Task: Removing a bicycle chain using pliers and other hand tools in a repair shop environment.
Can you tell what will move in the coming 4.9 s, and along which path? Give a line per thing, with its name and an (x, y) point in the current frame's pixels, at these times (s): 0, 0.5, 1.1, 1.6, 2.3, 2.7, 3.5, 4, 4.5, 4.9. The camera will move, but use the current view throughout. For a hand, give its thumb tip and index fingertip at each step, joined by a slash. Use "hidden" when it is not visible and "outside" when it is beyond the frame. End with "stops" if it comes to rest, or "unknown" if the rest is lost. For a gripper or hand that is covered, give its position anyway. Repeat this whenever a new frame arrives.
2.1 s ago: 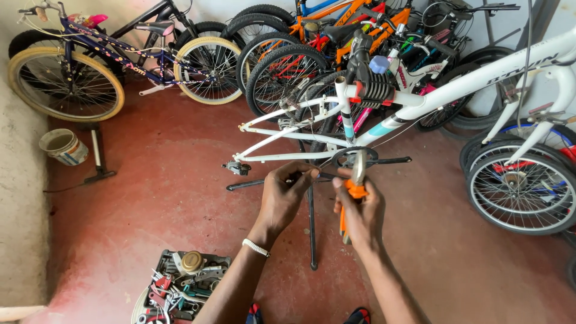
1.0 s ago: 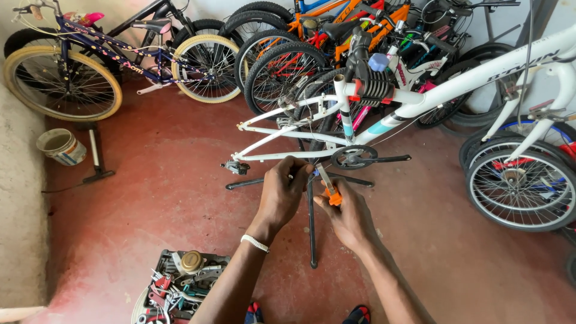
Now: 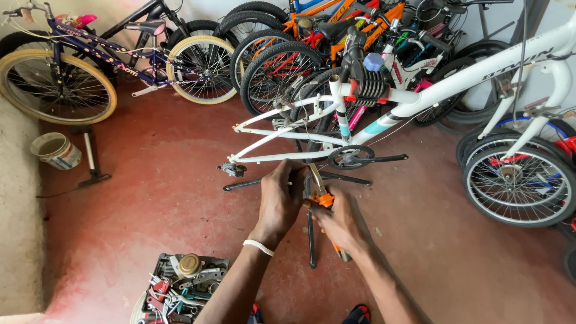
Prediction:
thin brake cable with black housing: (311, 164) (305, 166) (308, 170) (305, 167) (308, 170) (307, 168) (304, 176) (306, 172) (307, 174) (304, 180)
left hand: (303, 170)/(306, 171) (297, 167)/(305, 171) (301, 168)/(306, 170) (299, 172)/(301, 171) (301, 171)/(304, 174) (303, 171)/(305, 171) (301, 177)/(304, 177) (297, 174)/(305, 177) (298, 176)/(306, 178) (298, 183)/(302, 187)
right hand: (303, 200)/(312, 202) (307, 199)/(312, 195) (306, 199)/(315, 189) (306, 199)/(314, 192) (309, 202)/(320, 193) (311, 196)/(323, 189) (309, 216)/(311, 208) (306, 200)/(315, 192) (316, 197)/(324, 192) (305, 216)/(314, 215)

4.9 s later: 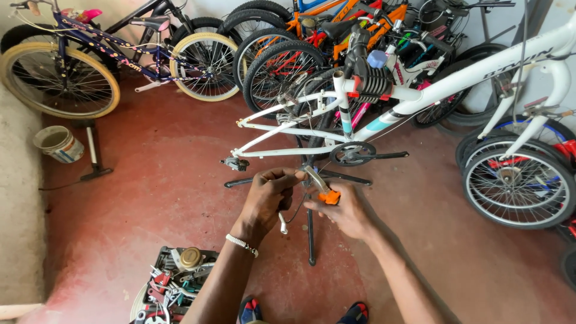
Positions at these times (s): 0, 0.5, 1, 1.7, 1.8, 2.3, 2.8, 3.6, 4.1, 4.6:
orange-handled pliers: (329, 196) (330, 194) (331, 189) (329, 196) (329, 195) (331, 193) (332, 191) (327, 192) (328, 192) (316, 187)
silver socket wrench: (282, 221) (288, 216) (295, 217) (297, 212) (297, 212) (299, 208) hidden hidden (266, 185) (277, 188)
thin brake cable with black housing: (306, 172) (308, 165) (312, 165) (310, 167) (310, 165) (308, 161) (312, 160) (311, 157) (312, 157) (308, 160)
left hand: (301, 174)/(304, 178) (298, 163)/(307, 166) (305, 163)/(311, 168) (307, 165)/(309, 171) (309, 163)/(313, 169) (302, 159)/(309, 162) (306, 164)/(306, 160) (305, 164)/(306, 159) (305, 166)/(306, 162) (301, 163)/(300, 160)
right hand: (307, 207)/(315, 206) (309, 192)/(315, 181) (328, 190)/(331, 181) (305, 203)/(309, 195) (304, 201)/(309, 191) (309, 194)/(317, 181) (313, 196)/(323, 184) (304, 196)/(309, 199) (302, 197)/(310, 198) (318, 195)/(320, 184)

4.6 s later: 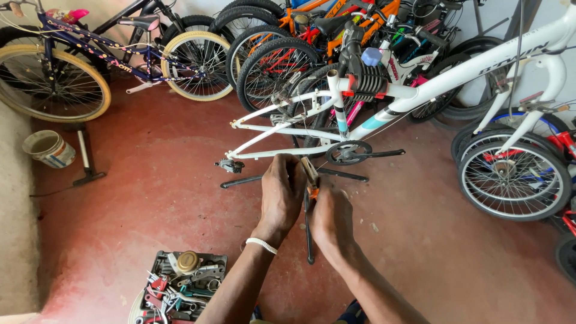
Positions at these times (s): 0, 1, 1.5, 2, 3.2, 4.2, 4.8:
orange-handled pliers: (313, 189) (321, 200) (326, 190) (324, 192) (338, 186) (341, 187) (324, 195)
silver socket wrench: (273, 193) (295, 199) (291, 182) (276, 178) hidden hidden (275, 189)
thin brake cable with black housing: (304, 162) (309, 166) (305, 172) (303, 181) (313, 175) (322, 177) (299, 183)
left hand: (297, 166)/(296, 163) (292, 155)/(296, 156) (284, 155)/(300, 159) (247, 150)/(255, 150) (312, 174)/(317, 178) (327, 176)/(332, 181) (278, 151)/(283, 150)
right hand: (315, 198)/(317, 186) (295, 202)/(297, 194) (301, 187)/(307, 181) (300, 189)/(307, 182) (314, 176)/(318, 176) (323, 171)/(324, 178) (301, 192)/(304, 179)

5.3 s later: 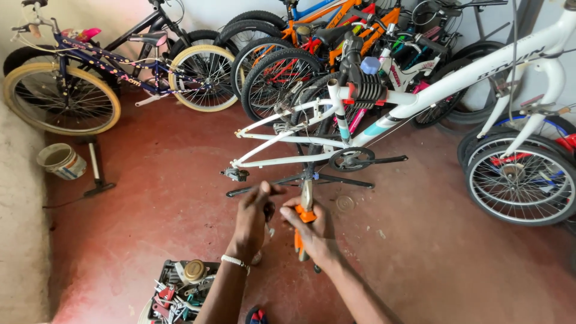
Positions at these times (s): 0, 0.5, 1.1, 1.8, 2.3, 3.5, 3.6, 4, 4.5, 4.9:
orange-handled pliers: (305, 216) (294, 226) (317, 211) (304, 200) (351, 218) (464, 120) (467, 114) (507, 99) (497, 128) (550, 145)
silver socket wrench: (268, 227) (265, 242) (248, 259) (264, 248) (268, 214) (451, 148) (456, 144) (466, 142) hidden hidden
thin brake cable with black housing: (284, 205) (277, 211) (289, 204) (288, 191) (322, 216) (452, 105) (453, 102) (477, 98) (468, 117) (508, 90)
left hand: (265, 184)/(281, 191) (276, 203)/(287, 206) (245, 214)/(254, 211) (270, 199)/(267, 200) (264, 165)/(270, 165) (449, 105)/(453, 108) (451, 101)/(457, 103) (447, 99)/(460, 102) (454, 117)/(456, 136) (502, 85)/(515, 96)
right hand: (281, 210)/(284, 205) (275, 216)/(274, 213) (307, 197)/(311, 198) (300, 182)/(297, 183) (340, 201)/(344, 207) (459, 98)/(458, 98) (461, 97)/(458, 99) (515, 77)/(507, 83) (492, 96)/(487, 101) (551, 132)/(540, 132)

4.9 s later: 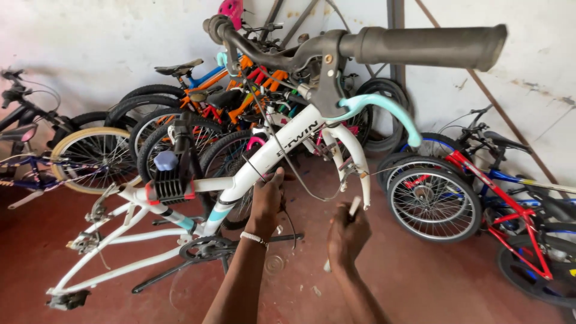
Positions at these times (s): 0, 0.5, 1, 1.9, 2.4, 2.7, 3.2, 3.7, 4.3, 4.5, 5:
orange-handled pliers: (347, 221) (357, 156) (367, 129) (408, 59) (375, 147) (355, 146) (353, 137) (358, 140) (370, 141) (376, 144) (380, 152)
thin brake cable with black housing: (286, 173) (316, 136) (311, 122) (367, 93) (344, 113) (334, 102) (341, 97) (338, 114) (345, 133) (334, 121) (363, 126)
black handlebar with turquoise brake levers: (279, 61) (279, 61) (279, 61) (279, 61) (268, 57) (266, 56) (268, 55) stops
left hand: (279, 168)/(294, 178) (296, 136)/(309, 144) (259, 113)/(280, 120) (313, 130)/(321, 127) (332, 123)/(327, 128) (320, 125)/(318, 129) (296, 113)/(297, 117) (283, 121)/(290, 118) (248, 202)/(272, 203) (242, 210)/(253, 204) (377, 150)/(383, 153)
right hand: (344, 206)/(338, 207) (343, 120)/(336, 129) (352, 100)/(352, 111) (402, 57)/(406, 57) (348, 118)/(356, 115) (337, 111)/(340, 113) (344, 106)/(346, 111) (341, 106)/(350, 108) (355, 111)/(353, 106) (353, 114)/(355, 115) (362, 120)/(362, 121)

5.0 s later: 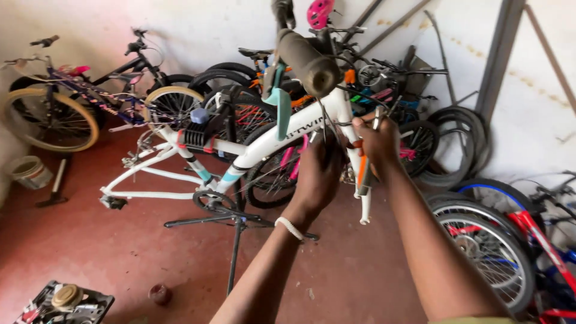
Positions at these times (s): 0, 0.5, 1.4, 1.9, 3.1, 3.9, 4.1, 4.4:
orange-handled pliers: (367, 157) (364, 126) (360, 129) (361, 113) (405, 111) (257, 181) (258, 185) (318, 213)
thin brake cable with black housing: (347, 123) (349, 99) (348, 83) (341, 109) (373, 107) (243, 152) (247, 159) (291, 169)
black handlebar with turquoise brake levers: (288, 38) (288, 38) (288, 38) (288, 38) (288, 38) (261, 26) (249, 26) (275, 25)
left hand: (342, 145)/(347, 150) (258, 133)/(248, 128) (312, 124)/(317, 133) (315, 125)/(318, 129) (242, 112)/(263, 119) (208, 93)/(216, 91) (219, 74)/(246, 88) (166, 43)/(204, 72)
right hand: (356, 121)/(359, 123) (347, 107)/(346, 108) (345, 104)/(347, 109) (343, 98)/(349, 104) (386, 98)/(388, 100) (235, 177)/(241, 160) (237, 170)/(235, 175) (300, 187)/(301, 212)

